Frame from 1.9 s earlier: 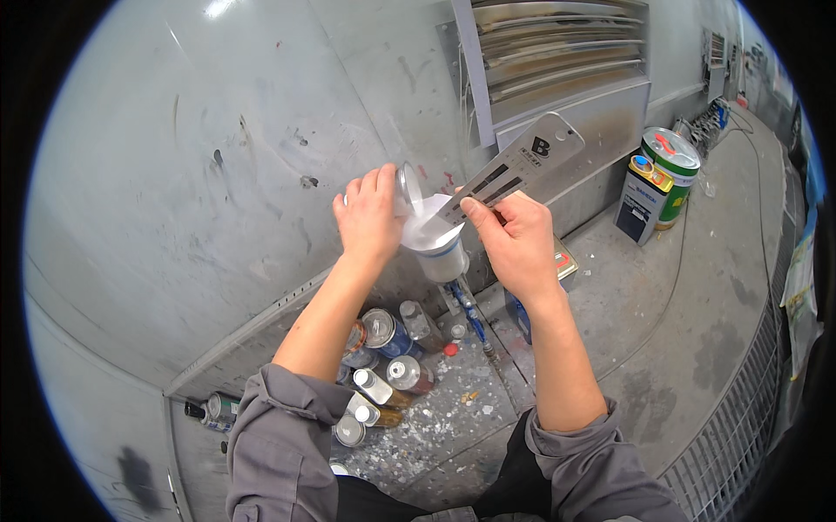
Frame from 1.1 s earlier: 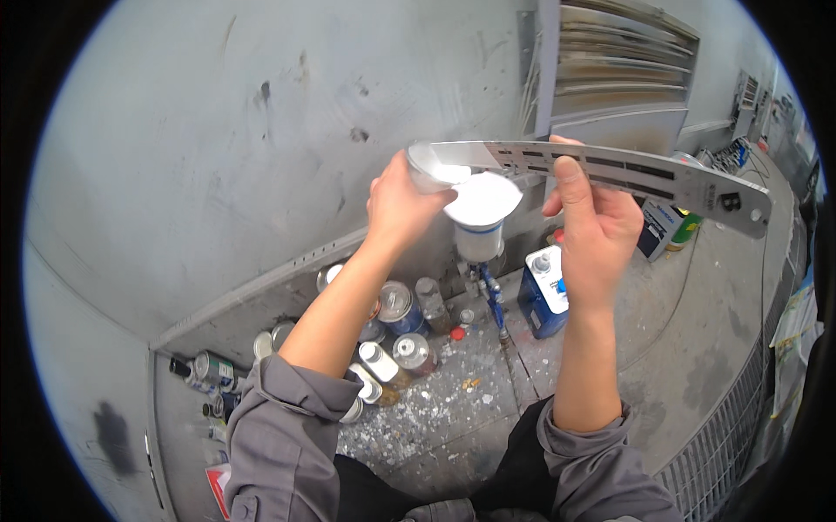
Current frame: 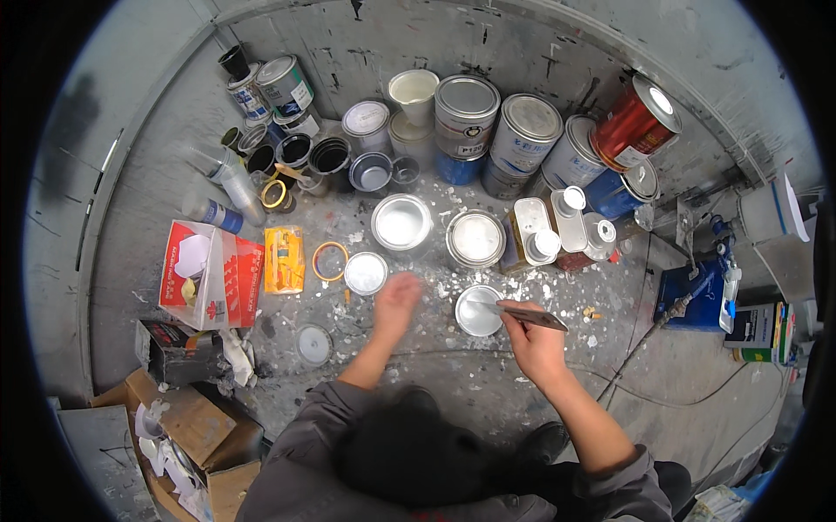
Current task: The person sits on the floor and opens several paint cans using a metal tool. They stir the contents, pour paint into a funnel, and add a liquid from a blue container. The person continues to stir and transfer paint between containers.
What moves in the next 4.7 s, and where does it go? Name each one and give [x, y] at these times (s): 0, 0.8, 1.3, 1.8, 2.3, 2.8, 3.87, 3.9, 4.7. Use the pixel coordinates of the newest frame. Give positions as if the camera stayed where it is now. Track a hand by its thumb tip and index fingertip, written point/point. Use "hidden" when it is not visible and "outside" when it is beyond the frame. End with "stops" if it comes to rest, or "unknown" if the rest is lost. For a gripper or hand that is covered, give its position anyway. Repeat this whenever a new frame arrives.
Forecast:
metal paint mixing ruler: [525, 315] [533, 317] [538, 313] [555, 312] [557, 315] [554, 317] [573, 351] [576, 354] [547, 421]
open grey can of white paint: [401, 223] [417, 210] [400, 233] [442, 288] [446, 287] [452, 288] [448, 294] stops
left hand: [421, 293]/[413, 274] [399, 222]/[394, 227] [371, 250]/[370, 246] [428, 315]/[392, 280] [441, 322]/[400, 280] [444, 325]/[403, 282] [428, 314]/[394, 283] stops
right hand: [505, 316]/[504, 307] [510, 318]/[507, 309] [517, 318]/[515, 312] [529, 314]/[527, 302] [531, 317]/[529, 305] [529, 319]/[527, 307] [551, 345]/[550, 329] [552, 348]/[552, 332] [538, 400]/[535, 377]

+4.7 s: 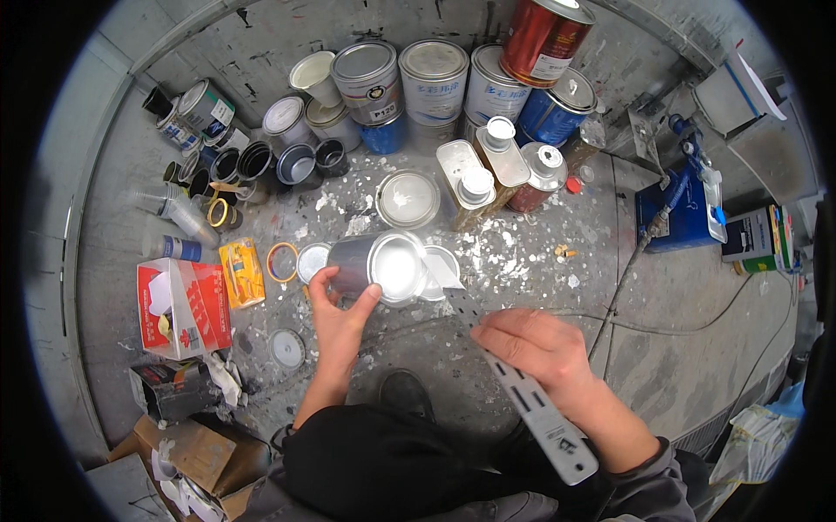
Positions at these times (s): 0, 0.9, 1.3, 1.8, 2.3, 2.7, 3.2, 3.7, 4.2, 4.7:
clear plastic mixing cup: [439, 273] [439, 273] [439, 273] [439, 273] [439, 273] [438, 276] [502, 279] [632, 235] [672, 235] [707, 247]
metal paint mixing ruler: [512, 381] [514, 416] [516, 352] [501, 297] [495, 292] [490, 253] [569, 159] [629, 92] [685, 138] [728, 174]
open grey can of white paint: [380, 266] [385, 256] [391, 264] [337, 227] [335, 194] stops
blue rectangular thinner can: [681, 210] [681, 210] [681, 210] [681, 210] [681, 210] [681, 210] [681, 210] [685, 210] [695, 235] [765, 315]
left hand: [375, 290]/[338, 268] [385, 279]/[347, 264] [384, 291]/[349, 268] [308, 250]/[319, 246] [330, 258]/[337, 252] [440, 301]/[442, 254] [469, 328]/[489, 263] [597, 300]/[585, 211] [644, 289]/[635, 209] [675, 292]/[673, 217]
right hand: [498, 358]/[483, 331] [502, 399]/[476, 372] [492, 335]/[475, 308] [485, 299]/[471, 281] [477, 293]/[464, 274] [463, 266]/[474, 275] [701, 203]/[710, 198] [678, 224]/[706, 208] [706, 247]/[721, 224] [772, 350]/[774, 288]

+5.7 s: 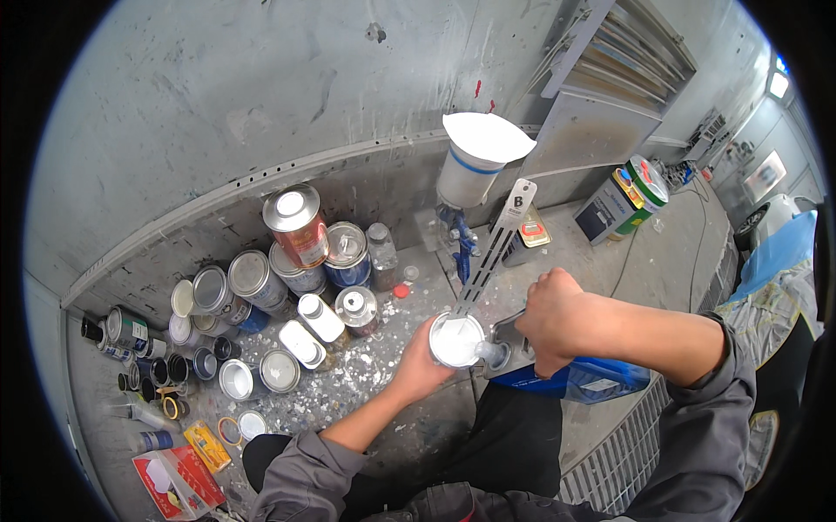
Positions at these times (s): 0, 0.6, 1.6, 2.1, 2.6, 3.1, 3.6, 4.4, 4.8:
clear plastic mixing cup: [456, 341] [453, 338] [453, 337] [455, 335] [475, 306] [406, 342] [378, 359] [318, 370] [304, 370]
metal paint mixing ruler: [494, 253] [493, 253] [492, 254] [492, 253] [491, 210] [392, 236] [403, 253] [397, 313] [375, 271]
blue rectangular thinner can: [564, 365] [563, 364] [564, 365] [564, 364] [562, 336] [503, 249] [480, 241] stops
left hand: [459, 364]/[441, 316] [459, 362]/[440, 315] [456, 360]/[438, 315] [459, 360]/[440, 315] [472, 341]/[451, 289] [407, 374]/[374, 320] [398, 387]/[371, 337] [382, 377]/[351, 322] [372, 371]/[338, 320]
right hand: [551, 366]/[551, 334] [545, 366]/[546, 332] [544, 360]/[539, 332] [545, 358]/[540, 329] [580, 344]/[567, 296] [509, 259]/[530, 234] [478, 249]/[472, 229] [362, 357]/[347, 350] [349, 329]/[350, 319]

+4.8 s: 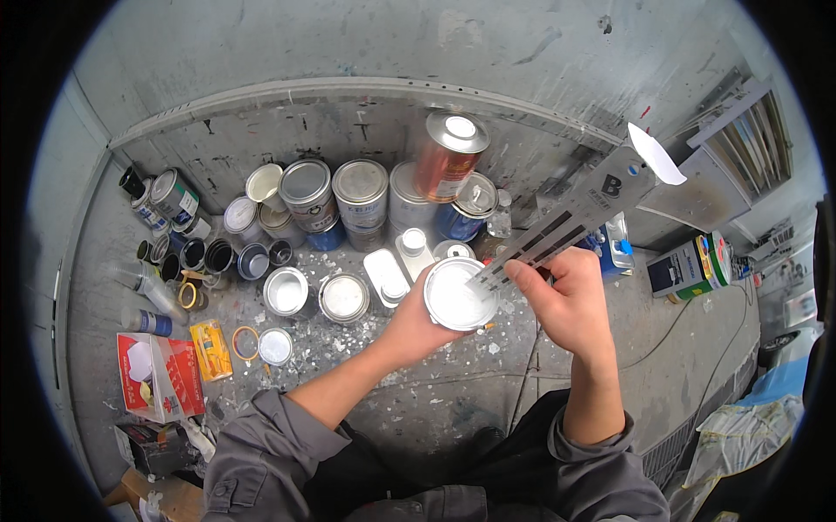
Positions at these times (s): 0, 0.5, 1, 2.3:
right hand: [511, 270]/[510, 261] [517, 262]/[515, 250] [513, 262]/[512, 252] [522, 256]/[522, 247]

